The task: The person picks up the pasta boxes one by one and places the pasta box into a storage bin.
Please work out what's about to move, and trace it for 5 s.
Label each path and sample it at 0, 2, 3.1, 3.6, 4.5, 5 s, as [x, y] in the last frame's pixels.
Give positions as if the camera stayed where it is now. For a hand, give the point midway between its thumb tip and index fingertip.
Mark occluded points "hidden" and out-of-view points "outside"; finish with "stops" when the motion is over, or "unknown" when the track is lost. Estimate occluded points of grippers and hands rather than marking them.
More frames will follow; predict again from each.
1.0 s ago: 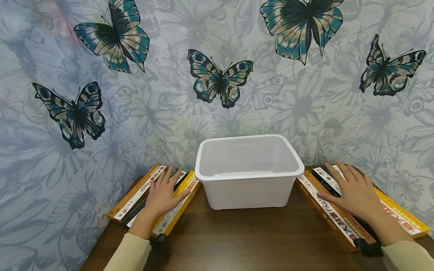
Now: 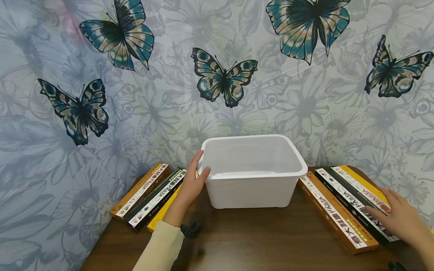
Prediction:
yellow pasta box: [370, 193] [370, 192] hidden [351, 142] [273, 155] [265, 163]
left hand: [206, 159] [207, 168] stops
right hand: [377, 196] [405, 209] unknown

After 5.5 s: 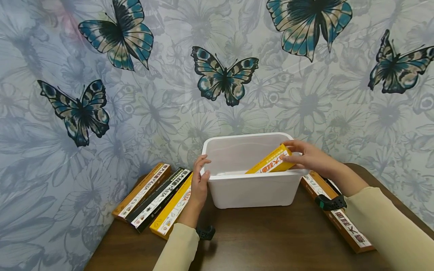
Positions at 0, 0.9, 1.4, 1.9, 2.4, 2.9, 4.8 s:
black pasta box: [351, 200] [351, 200] [351, 200] [351, 200] [351, 200] [351, 200] [363, 198]
right hand: [282, 152] [278, 160] [279, 158] [288, 161] [315, 166] [345, 180] [399, 219]

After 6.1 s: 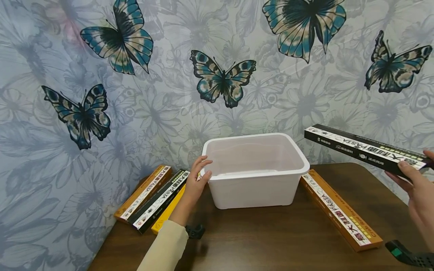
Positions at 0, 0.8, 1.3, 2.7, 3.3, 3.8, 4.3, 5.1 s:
black pasta box: hidden [301, 136] [276, 136] [255, 158] [248, 161] [246, 162] [246, 171] [246, 171]

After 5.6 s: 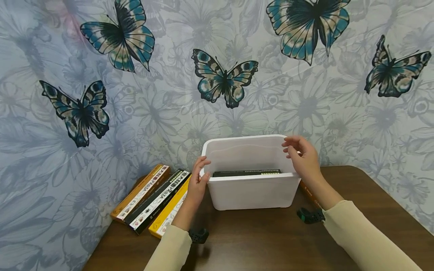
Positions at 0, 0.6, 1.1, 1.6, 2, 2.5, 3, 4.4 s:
orange-brown pasta box: [310, 196] [310, 196] [310, 196] [310, 196] [310, 196] [334, 209] [335, 210] [343, 195]
right hand: [288, 143] [304, 159] [324, 172] [340, 195] [348, 209] [354, 223] [354, 228] [378, 204]

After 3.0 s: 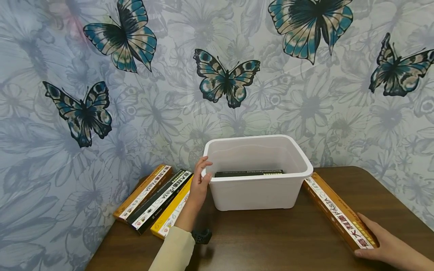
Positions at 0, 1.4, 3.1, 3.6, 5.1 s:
orange-brown pasta box: [338, 211] [346, 195] hidden [345, 152] [279, 160]
right hand: [359, 230] [383, 206] unknown

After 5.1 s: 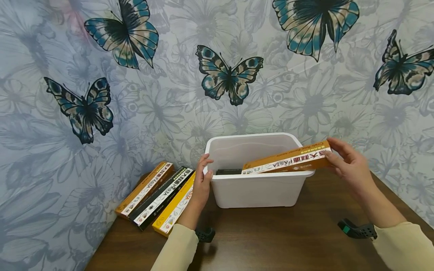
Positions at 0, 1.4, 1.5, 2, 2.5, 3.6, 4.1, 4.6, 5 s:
orange-brown pasta box: [287, 160] [263, 167] [263, 168] hidden hidden hidden hidden hidden hidden
right hand: [328, 147] [288, 157] [288, 159] [287, 162] [288, 160] [303, 160] [306, 163] stops

